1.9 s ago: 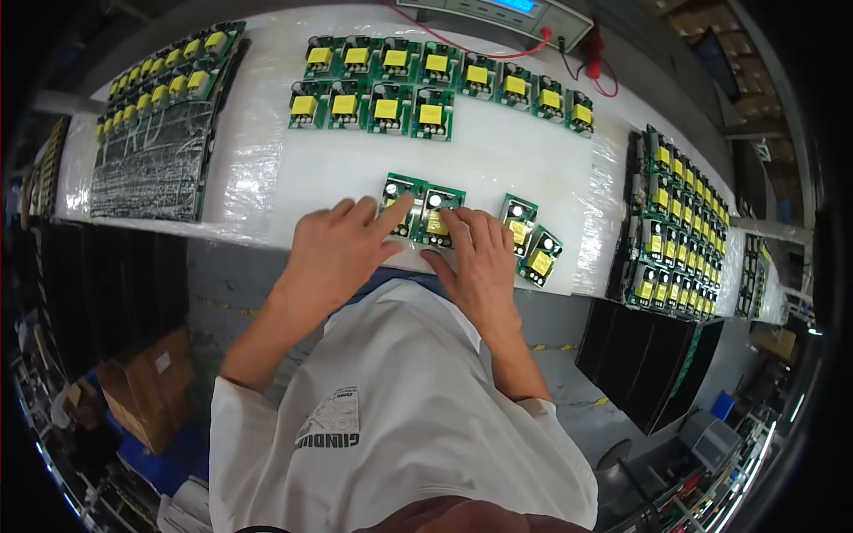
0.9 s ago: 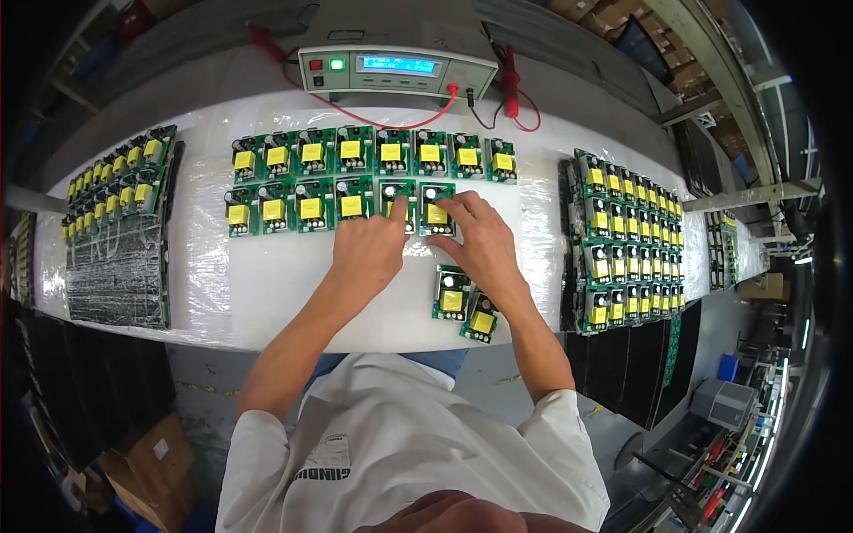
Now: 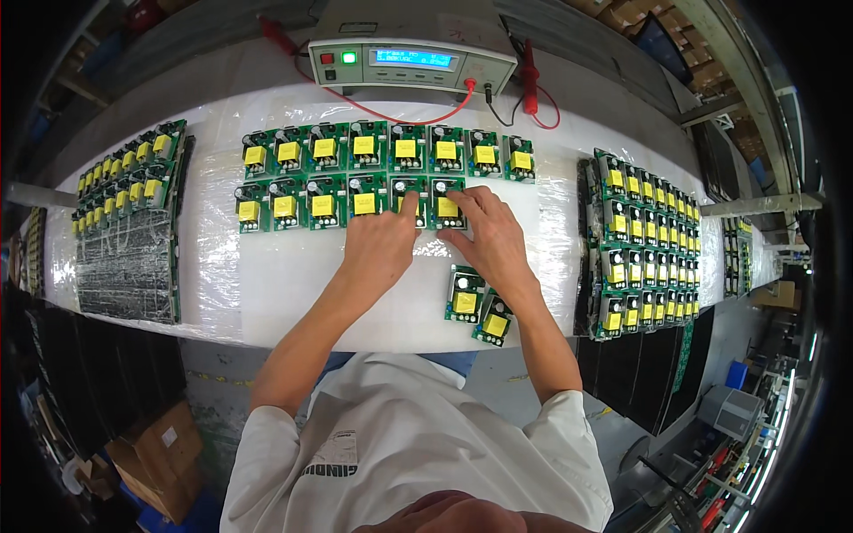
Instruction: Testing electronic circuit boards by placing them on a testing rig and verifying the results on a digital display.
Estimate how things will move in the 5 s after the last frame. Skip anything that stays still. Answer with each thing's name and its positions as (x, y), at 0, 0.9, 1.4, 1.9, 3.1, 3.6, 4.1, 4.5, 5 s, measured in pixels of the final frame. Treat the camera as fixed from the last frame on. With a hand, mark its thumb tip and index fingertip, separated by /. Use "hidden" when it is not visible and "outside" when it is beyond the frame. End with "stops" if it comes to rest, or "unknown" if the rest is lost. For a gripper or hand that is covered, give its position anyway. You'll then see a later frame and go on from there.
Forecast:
green circuit board with yellow transformer: (465, 296) (465, 285) (481, 205) (491, 205) (482, 209) stops
green circuit board with yellow transformer: (494, 320) (507, 306) (519, 211) (523, 212) (516, 211) stops
green circuit board with yellow transformer: hidden hidden hidden hidden hidden hidden hidden (316, 309) (285, 301)
green circuit board with yellow transformer: hidden hidden hidden hidden hidden (134, 230) (315, 314) (359, 297) (342, 297)
green circuit board with yellow transformer: hidden hidden hidden hidden hidden hidden (393, 298) (445, 298) (443, 298)
left hand: (409, 229)/(406, 196) (462, 310)/(471, 275) (470, 231)/(479, 203) (490, 227)/(490, 210) (133, 216)/(121, 206) (145, 239)/(124, 211) (341, 340)/(304, 281) (347, 329)/(320, 284) (304, 325)/(292, 291)
right hand: (447, 232)/(451, 196) (508, 332)/(518, 302) (523, 239)/(526, 209) (529, 239)/(532, 206) (150, 221)/(146, 197) (153, 232)/(143, 198) (372, 324)/(377, 277) (421, 328)/(438, 291) (351, 323)/(344, 298)

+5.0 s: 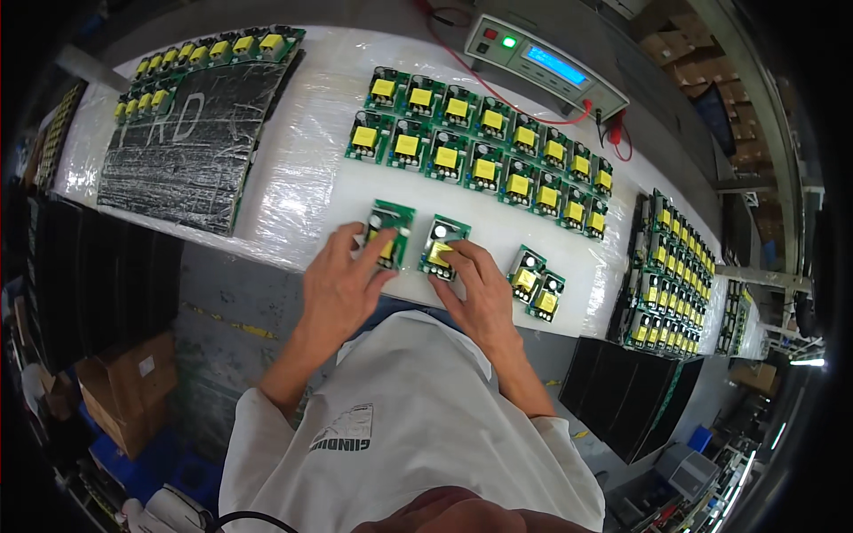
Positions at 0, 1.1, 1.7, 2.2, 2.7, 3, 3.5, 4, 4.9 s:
green circuit board with yellow transformer: (386, 236) (351, 193) stops
green circuit board with yellow transformer: (443, 248) (394, 201) stops
green circuit board with yellow transformer: (526, 274) (526, 274) (526, 274) (521, 271) (506, 263) (440, 221) (432, 212) (442, 211) (434, 215)
green circuit board with yellow transformer: (546, 297) (546, 297) (546, 297) (546, 292) (549, 281) (484, 234) (474, 222) (478, 224) hidden
left hand: (386, 268)/(390, 229) (354, 226)/(356, 186) (351, 232)/(354, 182) (497, 302)/(517, 271) (488, 290)/(504, 253) (437, 252)/(444, 213) (428, 243)/(434, 205) (437, 250)/(445, 197) (147, 86)/(127, 94)
right hand: (433, 277)/(441, 250) (393, 231)/(397, 208) (392, 233)/(396, 209) (537, 314)/(554, 289) (531, 307)/(547, 287) (480, 264)/(487, 246) (470, 251)/(474, 235) (480, 254)/(486, 236) (233, 124)/(207, 87)

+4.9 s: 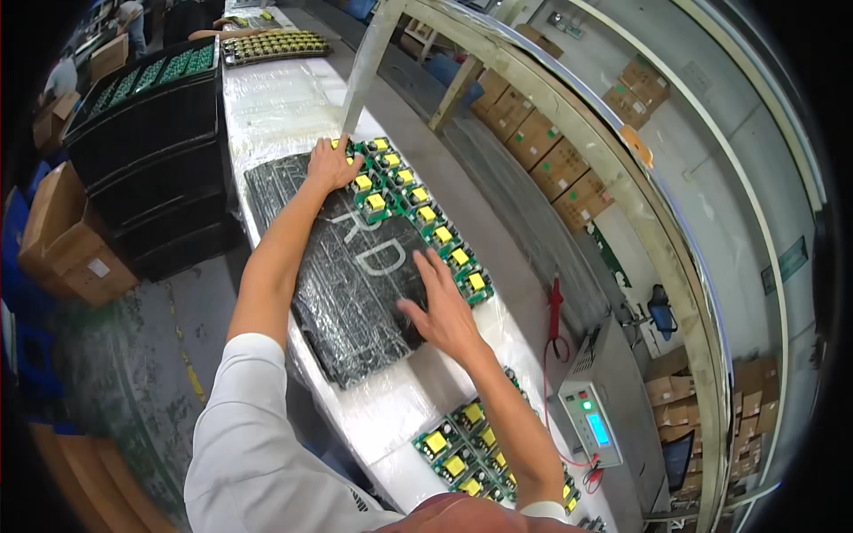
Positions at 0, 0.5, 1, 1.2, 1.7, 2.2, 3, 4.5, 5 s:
green circuit board with yellow transformer: (339, 144) (343, 164) hidden hidden hidden hidden outside (494, 509) (503, 512)
green circuit board with yellow transformer: (353, 163) (346, 183) (353, 206) (357, 235) (353, 241) outside outside (508, 525) (513, 525)
green circuit board with yellow transformer: (363, 183) (363, 183) (359, 224) (375, 276) (391, 319) outside outside hidden outside
green circuit board with yellow transformer: (376, 205) (375, 227) hidden hidden hidden outside outside outside outside
left hand: (362, 154)/(346, 131) (353, 177)/(344, 151) (365, 207)/(362, 183) (358, 238)/(356, 204) (359, 269)/(364, 219) outside/(489, 525) outside/(485, 530) (468, 519)/(495, 501) outside
right hand: (407, 305)/(421, 257) (370, 245)/(395, 222) (355, 239)/(380, 216) (370, 285)/(387, 252) (382, 334)/(405, 296) outside outside outside/(501, 531) outside

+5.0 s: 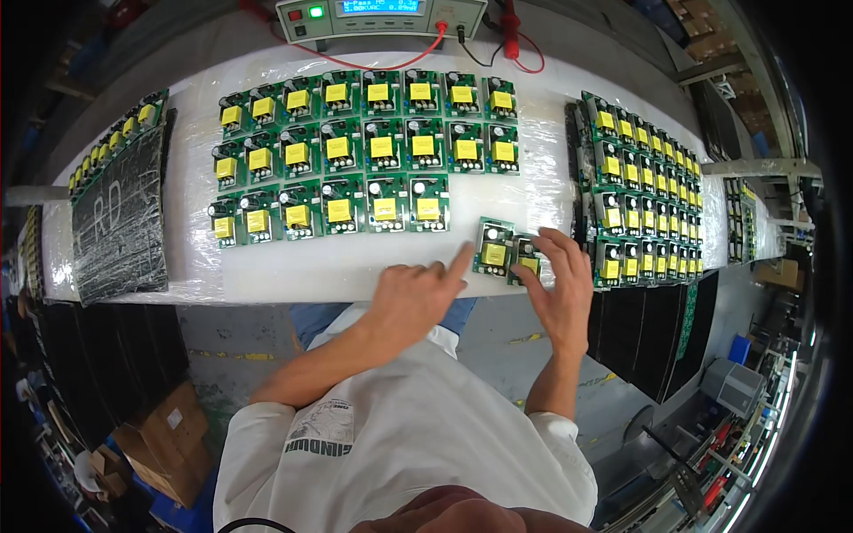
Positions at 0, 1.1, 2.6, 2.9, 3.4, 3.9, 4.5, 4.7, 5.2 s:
green circuit board with yellow transformer: (494, 249) (470, 209) hidden hidden (473, 208) stops
green circuit board with yellow transformer: (526, 263) (514, 210) hidden hidden (512, 209) stops
green circuit board with yellow transformer: hidden hidden hidden hidden hidden hidden (294, 282) (254, 283) (250, 275)
green circuit board with yellow transformer: hidden hidden hidden hidden (248, 291) (331, 280) (327, 276) (301, 285) (280, 274)
green circuit board with yellow transformer: hidden hidden (130, 129) (136, 121) (311, 269) (387, 279) (368, 280) stops
green circuit board with yellow transformer: hidden hidden (134, 124) (147, 113) hidden hidden (412, 284) stops
left hand: (454, 278)/(464, 236) (451, 237)/(466, 200) (142, 128)/(127, 110) (147, 119)/(130, 113) (273, 305)/(239, 250) (361, 296)/(332, 248) (306, 307)/(293, 275) (277, 311)/(259, 280) (266, 307)/(248, 272)
right hand: (514, 274)/(528, 242) (514, 239)/(518, 217) (143, 138)/(138, 95) (151, 127)/(145, 91) (323, 302)/(304, 227) (381, 306)/(388, 257) (333, 307)/(318, 279) (314, 311)/(295, 289) (294, 301)/(273, 281)

